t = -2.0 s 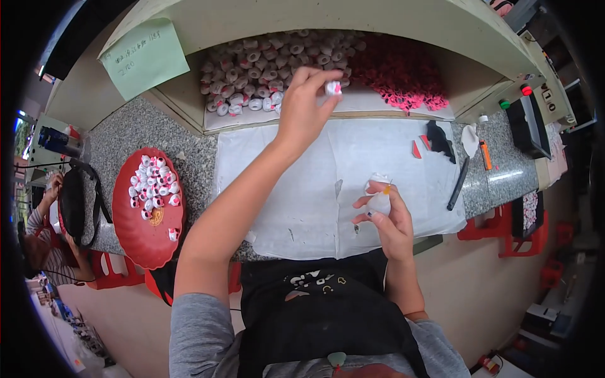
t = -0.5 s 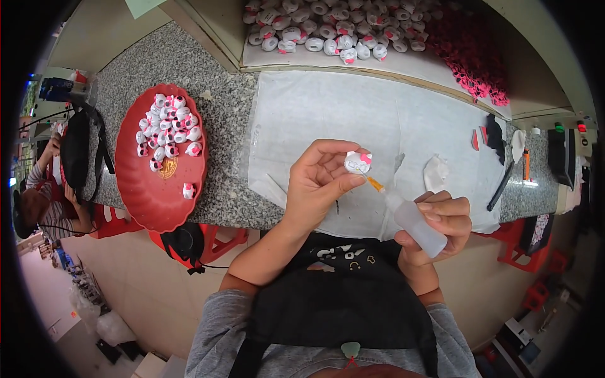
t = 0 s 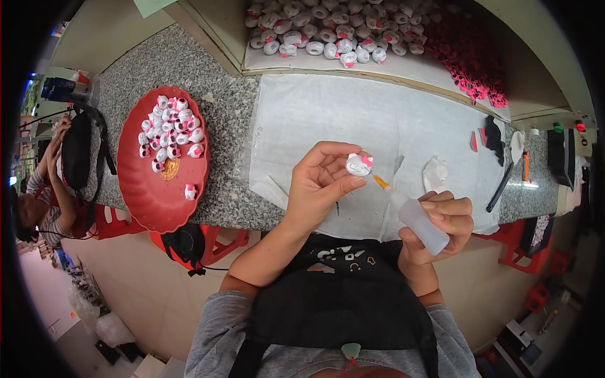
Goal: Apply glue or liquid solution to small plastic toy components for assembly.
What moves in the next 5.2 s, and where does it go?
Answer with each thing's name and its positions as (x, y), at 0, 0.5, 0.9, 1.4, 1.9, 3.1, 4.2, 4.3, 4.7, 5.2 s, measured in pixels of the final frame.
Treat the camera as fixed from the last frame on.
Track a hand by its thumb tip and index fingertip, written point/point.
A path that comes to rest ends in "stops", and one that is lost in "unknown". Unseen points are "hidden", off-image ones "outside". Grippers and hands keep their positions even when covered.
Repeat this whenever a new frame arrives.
glue bottle with orange needle tip: (419, 222) (416, 219) (409, 221) (422, 211) (492, 109) (417, 183) (404, 182) (406, 181) (429, 177) (406, 209)
white toy head with pink bow: (359, 164) (360, 165) (359, 166) (350, 159) (339, 153) (361, 163) (368, 176) (372, 178) (392, 174) (380, 197)
left hand: (361, 183)/(356, 150) (364, 182)/(358, 150) (362, 183)/(358, 156) (354, 174)/(346, 148) (345, 169)/(334, 141) (356, 176)/(358, 153) (357, 189)/(361, 166) (365, 185)/(370, 165) (372, 192)/(379, 175) (172, 250)/(167, 245)
right hand: (389, 233)/(431, 218) (388, 234)/(430, 216) (380, 234)/(421, 215) (399, 218)/(437, 204) (478, 109)/(484, 107) (380, 181)/(387, 175) (367, 189)/(372, 159) (376, 187)/(383, 161) (398, 178)/(403, 150) (377, 216)/(385, 181)

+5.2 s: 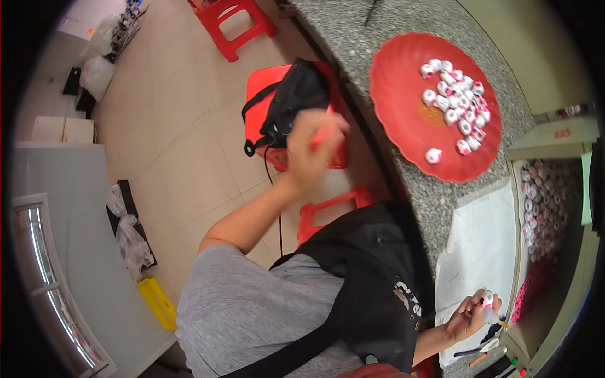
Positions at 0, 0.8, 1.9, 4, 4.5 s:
glue bottle with orange needle tip: (491, 316) (505, 266) (491, 279) (475, 305) (473, 304)
white toy head with pink bow: (487, 300) (483, 228) (484, 251) (462, 274) (460, 275)
left hand: (338, 139)/(337, 128) (295, 124)/(300, 114) (332, 145)/(331, 136) unknown
right hand: (481, 306)/(492, 296) (492, 257)/(504, 240) (476, 269)/(490, 257) (474, 290)/(483, 280) (471, 289)/(480, 283)

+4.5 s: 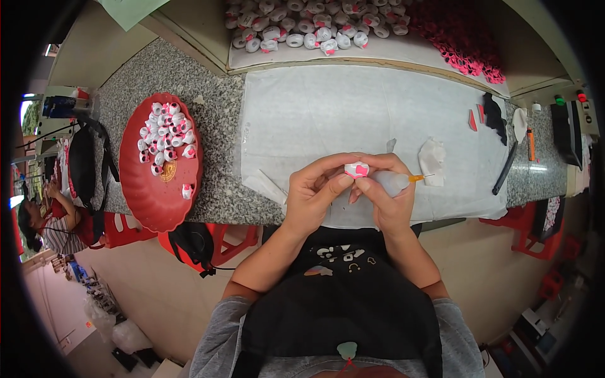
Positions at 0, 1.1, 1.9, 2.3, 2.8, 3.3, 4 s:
glue bottle with orange needle tip: (391, 181) (399, 171) (439, 170) (411, 16) (370, 12) (400, 49) hidden
white toy head with pink bow: (356, 169) hidden (187, 191) stops
bunch of white toy heads: hidden hidden (325, 1) (346, 15) (355, 38) (356, 80) (334, 80)
left hand: (347, 180)/(352, 158) (181, 162)/(169, 147) outside outside (357, 25)/(347, 3) (373, 49)/(371, 36) outside
right hand: (360, 180)/(362, 161) (378, 179)/(394, 130) (431, 175)/(438, 156) (406, 26)/(404, 8) (366, 20)/(361, 0) (389, 56)/(388, 34) outside

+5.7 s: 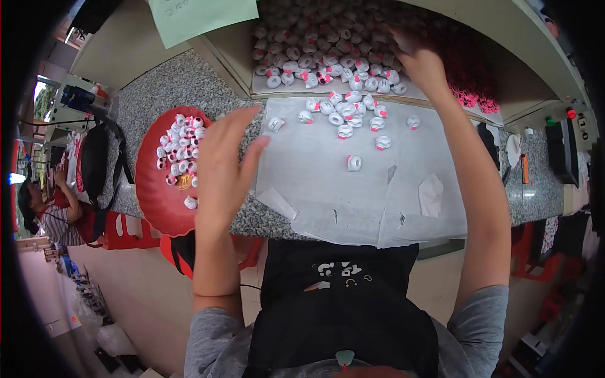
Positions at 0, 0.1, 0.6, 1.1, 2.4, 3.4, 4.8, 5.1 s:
glue bottle with orange needle tip: (405, 44) (401, 48) (379, 70) (347, 103) (404, 181) (418, 126) (463, 181) (437, 219)
bunch of white toy heads: (348, 112) (348, 112) (348, 112) (348, 112) (348, 112) (359, 107) (348, 109) (348, 109)
left hand: (250, 145)/(240, 117) (292, 151)/(287, 122) (295, 155)/(295, 137) (308, 149)/(306, 125) (187, 190)/(181, 178) (361, 152)/(366, 107) (357, 175)/(357, 146) (363, 187)/(358, 156)
right hand: (393, 52)/(396, 40) (364, 22)/(365, 3) outside (330, 124)/(317, 104) (386, 184)/(385, 168) (412, 133)/(418, 118) (459, 187)/(467, 170) (415, 233)/(449, 206)

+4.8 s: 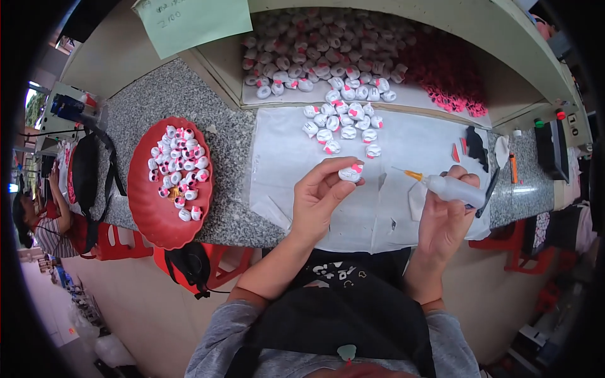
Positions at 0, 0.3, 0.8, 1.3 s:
glue bottle with orange needle tip: (454, 190) (430, 228) (412, 232) (414, 230)
left hand: (351, 186)/(350, 158) (356, 197)/(351, 168) stops
right hand: (450, 197)/(458, 179) (408, 242)/(441, 215) (377, 244)/(422, 222) (379, 243)/(424, 221)

